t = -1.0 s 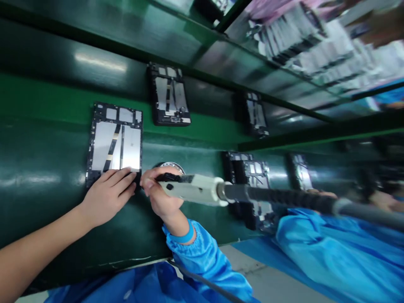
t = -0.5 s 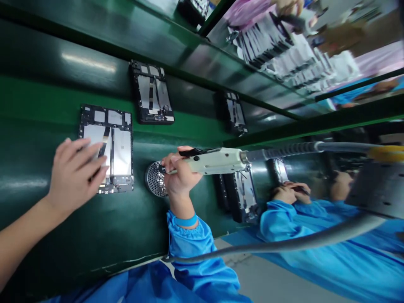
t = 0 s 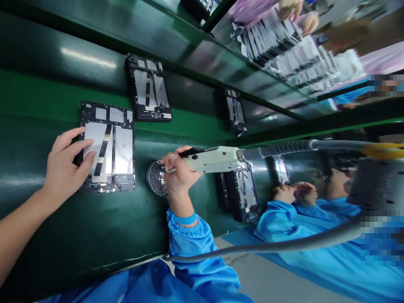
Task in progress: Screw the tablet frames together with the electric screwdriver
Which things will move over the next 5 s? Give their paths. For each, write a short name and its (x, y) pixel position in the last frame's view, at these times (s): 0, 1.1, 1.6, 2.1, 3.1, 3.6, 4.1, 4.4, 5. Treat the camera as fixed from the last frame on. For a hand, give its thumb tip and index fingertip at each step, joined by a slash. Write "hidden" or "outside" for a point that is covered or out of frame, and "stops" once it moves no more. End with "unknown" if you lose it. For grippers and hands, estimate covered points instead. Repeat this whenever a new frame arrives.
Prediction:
pale green electric screwdriver: (211, 160) (177, 198) (199, 175) (220, 187) (215, 189) (216, 186) (229, 187) (243, 181) (246, 182)
black and silver tablet frame: (108, 147) (96, 155) (91, 164) (112, 158) (120, 153) (118, 155) (119, 157) (122, 159) (132, 162)
left hand: (93, 153)/(94, 144) (94, 155)/(98, 148) (111, 199)/(117, 184) (99, 196)/(113, 191) (106, 195)/(113, 191) (106, 197)/(115, 193) (107, 199)/(120, 189) stops
right hand: (171, 157)/(178, 153) (125, 189)/(131, 186) (151, 174)/(158, 167) (183, 176)/(189, 170) (175, 178)/(182, 170) (178, 177)/(184, 170) (183, 177)/(193, 171) (195, 173)/(206, 165) (223, 173)/(232, 166)

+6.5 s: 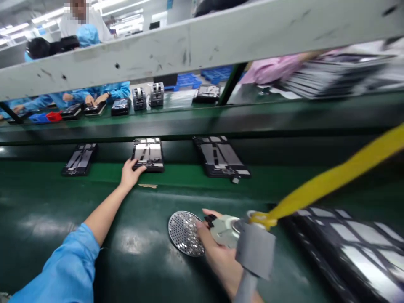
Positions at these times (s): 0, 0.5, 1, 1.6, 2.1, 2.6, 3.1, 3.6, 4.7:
pale green electric screwdriver: (224, 230) (251, 232) (228, 207) (212, 210) (228, 221) (218, 228) (201, 224) (193, 225) (226, 209)
black and silver tablet frame: (148, 155) (145, 190) (143, 193) (144, 196) (146, 197) (147, 197) (148, 198) (149, 197) (145, 197)
left hand: (149, 166)/(141, 161) (127, 207)/(123, 203) (130, 212)/(128, 198) (131, 217)/(134, 213) (162, 229)/(161, 227) (162, 236)/(164, 237) (164, 235)/(165, 237) (165, 236)/(165, 238) (134, 200)/(141, 196)
right hand: (197, 224)/(202, 216) (211, 221)/(254, 200) (192, 196)/(222, 182) (183, 200)/(202, 195) (195, 207)/(215, 202) (186, 215)/(204, 205) (173, 214)/(190, 206) (167, 217)/(182, 206) (197, 199)/(221, 192)

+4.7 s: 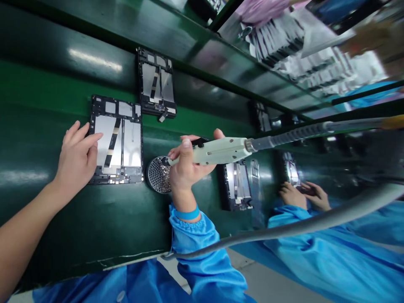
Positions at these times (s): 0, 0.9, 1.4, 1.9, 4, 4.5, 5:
pale green electric screwdriver: (218, 151) (215, 152) (211, 151) (197, 187) hidden (231, 166) (227, 171)
black and silver tablet frame: (116, 141) (117, 149) (117, 149) (115, 150) (128, 151) (131, 151) (123, 155)
left hand: (93, 145)/(102, 138) (102, 150)/(103, 134) (101, 149)/(103, 135) (102, 150)/(105, 138) (117, 193)/(130, 187) (119, 191)/(129, 188) (106, 196)/(113, 179)
right hand: (187, 142)/(214, 134) (186, 142)/(209, 135) (185, 142)/(206, 134) (156, 178)/(185, 161) unknown

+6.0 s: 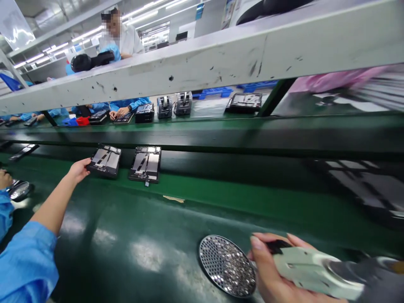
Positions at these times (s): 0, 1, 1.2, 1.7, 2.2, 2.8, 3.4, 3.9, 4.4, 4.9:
pale green electric screwdriver: (309, 269) (313, 250) (317, 258) (291, 253) (288, 254) (318, 270) (262, 252) (237, 252) (229, 255) (254, 256)
black and silver tablet frame: (105, 160) (114, 155) stops
black and silver tablet frame: (146, 163) (146, 154) (151, 171) (164, 209) (165, 210) (165, 210) (166, 211) (170, 211) (172, 211) (168, 210)
left hand: (94, 159)/(94, 160) (140, 153)/(138, 153) (142, 172)/(138, 165) (154, 215)/(149, 195) (166, 260)/(176, 272) (178, 253)/(181, 253) (186, 258)/(188, 260) (187, 261)/(187, 261) (186, 263)/(190, 265) (175, 246)/(177, 240)
right hand: (246, 237)/(281, 236) (252, 229)/(275, 223) (255, 232)/(286, 226) (239, 232)/(267, 227) (237, 233)/(266, 228) (252, 238)/(288, 237) (215, 234)/(239, 228) (201, 235)/(223, 230) (194, 241)/(214, 233) (209, 235)/(236, 229)

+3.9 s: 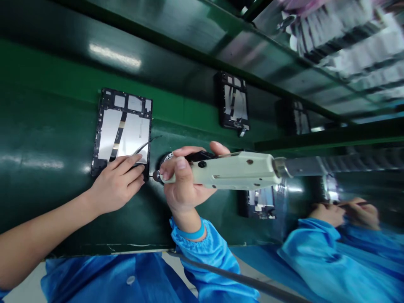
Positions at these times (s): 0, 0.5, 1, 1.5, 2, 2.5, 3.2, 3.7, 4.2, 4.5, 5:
pale green electric screwdriver: (230, 171) (224, 178) (251, 173) (240, 147) (278, 163) (204, 174) (185, 177) (265, 167) (264, 168) (257, 165) (233, 166)
black and silver tablet frame: (123, 135) (125, 134) (123, 134) (124, 131) (123, 134) (120, 139) (115, 141) (123, 139) (133, 134) (133, 133) (107, 116)
left hand: (143, 180)/(142, 179) (142, 181)/(144, 181) (132, 170)/(135, 165) (107, 134)/(104, 126) (106, 136)/(105, 129) (107, 140)/(109, 133) (103, 142)/(108, 137) (112, 181)/(129, 174) (112, 177)/(130, 173) (116, 180)/(128, 173) (91, 153)/(93, 140)
right hand: (181, 159)/(211, 148) (169, 166)/(203, 155) (193, 158)/(226, 145) (201, 138)/(231, 128) (216, 147)/(266, 133) (160, 162)/(189, 147) (138, 168)/(165, 152) (217, 151)/(249, 145) (212, 154)/(253, 145) (208, 153)/(246, 142) (195, 153)/(220, 143)

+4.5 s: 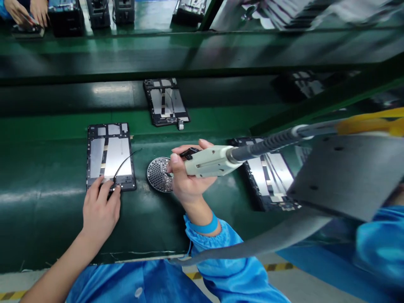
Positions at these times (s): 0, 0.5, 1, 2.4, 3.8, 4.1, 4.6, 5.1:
pale green electric screwdriver: (210, 162) (200, 165) (173, 159) (181, 163) (194, 151) (193, 150) (178, 155) (180, 156)
black and silver tablet frame: (110, 157) (94, 149) (21, 104) (10, 104) hidden hidden hidden hidden
black and silver tablet frame: (166, 101) (166, 101) (166, 101) (110, 167) (109, 161) (111, 158) (114, 156) (111, 152)
left hand: (114, 196)/(122, 189) (93, 178)/(93, 167) (53, 124)/(57, 117) (102, 193)/(96, 178) (134, 193)/(135, 191) (124, 192)/(134, 192) (124, 190)/(135, 187) (118, 185)/(128, 181)
right hand: (171, 160)/(196, 145) (164, 161)/(184, 149) (156, 159)/(169, 148) (158, 162)/(174, 148) (167, 149)/(185, 139) (168, 145)/(183, 135) (153, 151)/(168, 143) (153, 154)/(165, 145)

